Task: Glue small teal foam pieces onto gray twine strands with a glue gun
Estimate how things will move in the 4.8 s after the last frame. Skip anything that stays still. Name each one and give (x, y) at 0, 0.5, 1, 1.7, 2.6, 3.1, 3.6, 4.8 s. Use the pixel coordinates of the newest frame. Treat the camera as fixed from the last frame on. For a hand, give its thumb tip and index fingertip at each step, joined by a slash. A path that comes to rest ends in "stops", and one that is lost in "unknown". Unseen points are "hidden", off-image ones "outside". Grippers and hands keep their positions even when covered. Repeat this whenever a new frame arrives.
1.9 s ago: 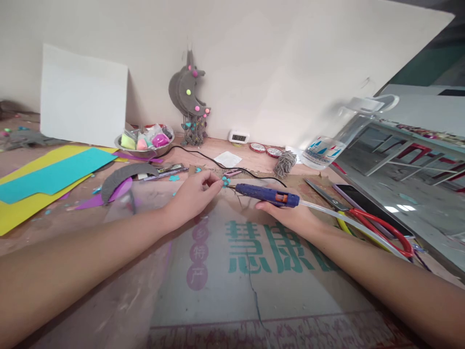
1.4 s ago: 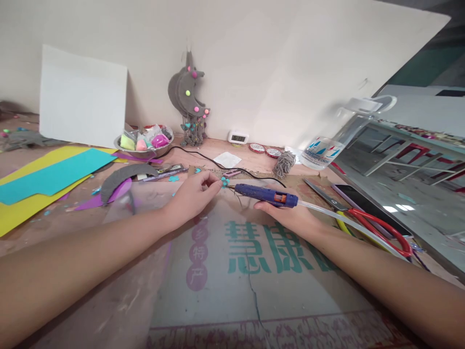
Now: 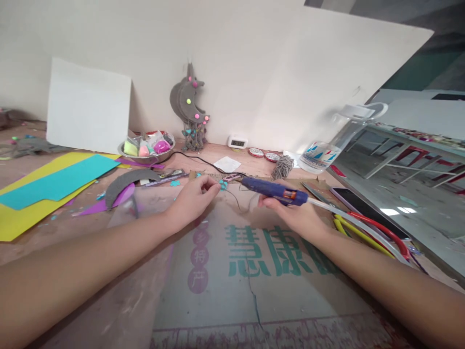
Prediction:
blue hot glue gun: (275, 191) (249, 146) (245, 154) stops
teal foam flower on gray twine: (223, 185) (226, 187) (226, 186) (226, 191) (234, 206) (229, 191) stops
left hand: (220, 185)/(219, 192) (222, 187)/(220, 194) (223, 187)/(220, 194) (225, 190)/(222, 197) (231, 205)/(227, 210) (227, 190)/(222, 197) (232, 200)/(225, 206) (229, 197)/(220, 205)
right hand: (263, 198)/(264, 202) (247, 153)/(250, 154) (257, 165)/(261, 170) (242, 198)/(242, 200) (241, 195)/(235, 194) (235, 200)/(231, 201) (239, 195)/(237, 204) (237, 195)/(235, 198)

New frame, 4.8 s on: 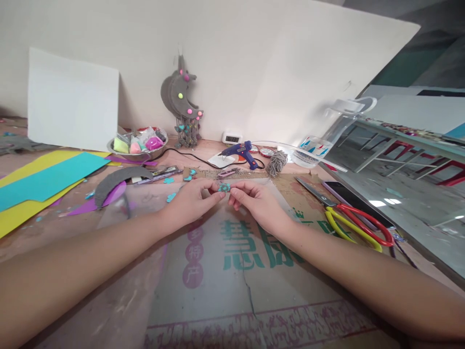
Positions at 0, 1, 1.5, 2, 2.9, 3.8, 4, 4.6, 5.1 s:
teal foam flower on gray twine: (225, 188) (227, 188) (225, 193) (226, 193) (229, 188) (231, 193) (259, 166) (232, 219) (285, 155)
left hand: (223, 192)/(214, 200) (222, 191)/(218, 204) (219, 185)/(218, 183) (225, 191)/(225, 197) (220, 185)/(217, 198) (199, 162)/(195, 177) (199, 165)/(195, 181) (221, 194)/(231, 178) (207, 173)/(209, 187)
right hand: (231, 190)/(228, 193) (234, 189)/(234, 194) (232, 194)/(232, 200) (231, 193)/(231, 203) (235, 187)/(235, 191) (235, 190)/(236, 193) (262, 166)/(263, 169) (235, 212)/(236, 217) (289, 153)/(288, 155)

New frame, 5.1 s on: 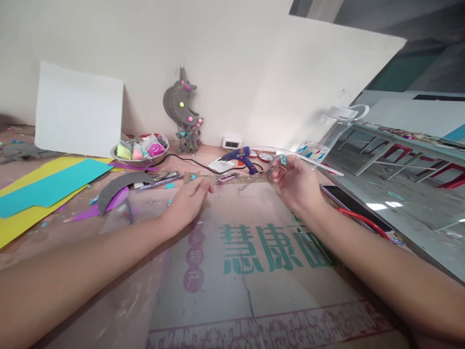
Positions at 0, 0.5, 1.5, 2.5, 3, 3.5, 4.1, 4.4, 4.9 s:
teal foam flower on gray twine: (283, 161) (239, 198) (232, 200) (234, 199) (244, 205) (238, 202) (236, 203) (235, 203) (229, 198)
left hand: (207, 179)/(209, 192) (219, 191)/(229, 179) (225, 204)/(233, 195) (226, 196)/(222, 205) (196, 175)/(196, 178) (216, 182)/(213, 188) (217, 186)/(212, 183) (215, 189)/(217, 173) (224, 198)/(221, 202)
right hand: (286, 159)/(285, 161) (246, 193)/(243, 197) (239, 197)/(238, 201) (240, 197)/(240, 202) (249, 200)/(248, 206) (245, 198)/(242, 203) (243, 199)/(240, 203) (241, 199)/(239, 203) (236, 199)/(236, 203)

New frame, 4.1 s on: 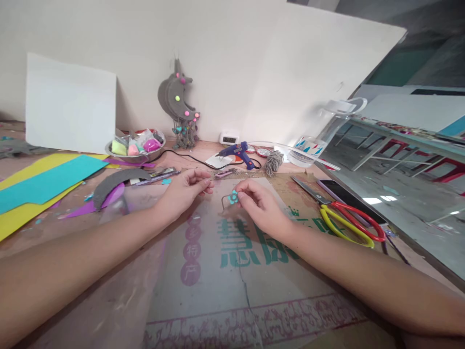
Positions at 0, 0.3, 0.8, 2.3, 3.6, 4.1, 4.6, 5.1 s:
teal foam flower on gray twine: (233, 198) (232, 197) (226, 193) (221, 190) (222, 199) (222, 196) (221, 195) (222, 217)
pink thread snips: (225, 174) (225, 174) (225, 174) hidden (232, 169) (243, 177) (240, 177) (246, 187)
left hand: (214, 181)/(209, 179) (212, 184)/(214, 168) (221, 193)/(218, 197) (214, 189)/(209, 200) (219, 198)/(214, 205) (217, 196)/(213, 203) (217, 195)/(213, 202) (218, 206)/(216, 215)
right hand: (239, 193)/(237, 198) (238, 194)/(236, 198) (233, 194)/(233, 198) (216, 170)/(224, 173) (239, 176)/(234, 170) (255, 181)/(251, 175) (255, 183)/(245, 177) (265, 173)/(254, 168)

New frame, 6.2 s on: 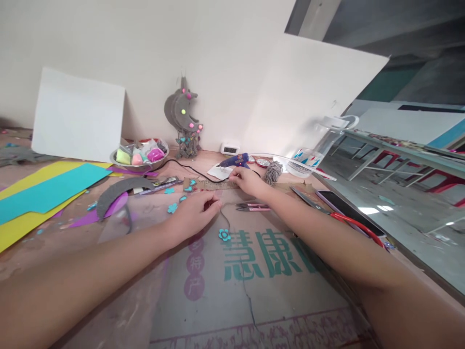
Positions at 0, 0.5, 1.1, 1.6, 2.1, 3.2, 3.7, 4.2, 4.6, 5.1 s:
left hand: (221, 202)/(216, 213) (221, 202)/(215, 213) (226, 215)/(223, 223) unknown
right hand: (231, 178)/(233, 181) (247, 171)/(249, 176) (277, 161)/(268, 157) (257, 170)/(252, 164) (242, 184)/(232, 178) (240, 187)/(228, 183) (240, 187)/(230, 182) (238, 188)/(228, 184) (239, 187)/(226, 182) (241, 186)/(227, 177)

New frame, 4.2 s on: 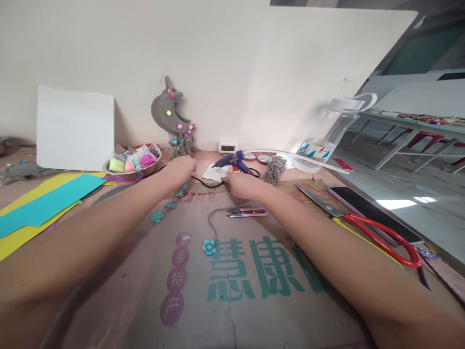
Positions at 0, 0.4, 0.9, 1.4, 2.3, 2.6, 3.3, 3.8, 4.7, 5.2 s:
left hand: (192, 170)/(191, 169) (158, 130)/(162, 137) (207, 168)/(207, 167) (212, 166)/(208, 155) (185, 139)/(192, 158) (188, 145)/(192, 152) (204, 155)/(202, 161) (200, 150)/(209, 161) (206, 154)/(212, 141) (199, 144)/(194, 155)
right hand: (233, 189)/(224, 186) (234, 189)/(222, 184) (235, 187)/(221, 178) (216, 167)/(205, 153) (254, 115)/(254, 111) (231, 131)/(234, 141) (224, 134)/(208, 124) (211, 149)/(196, 137) (211, 140)/(215, 166) (237, 114)/(231, 122)

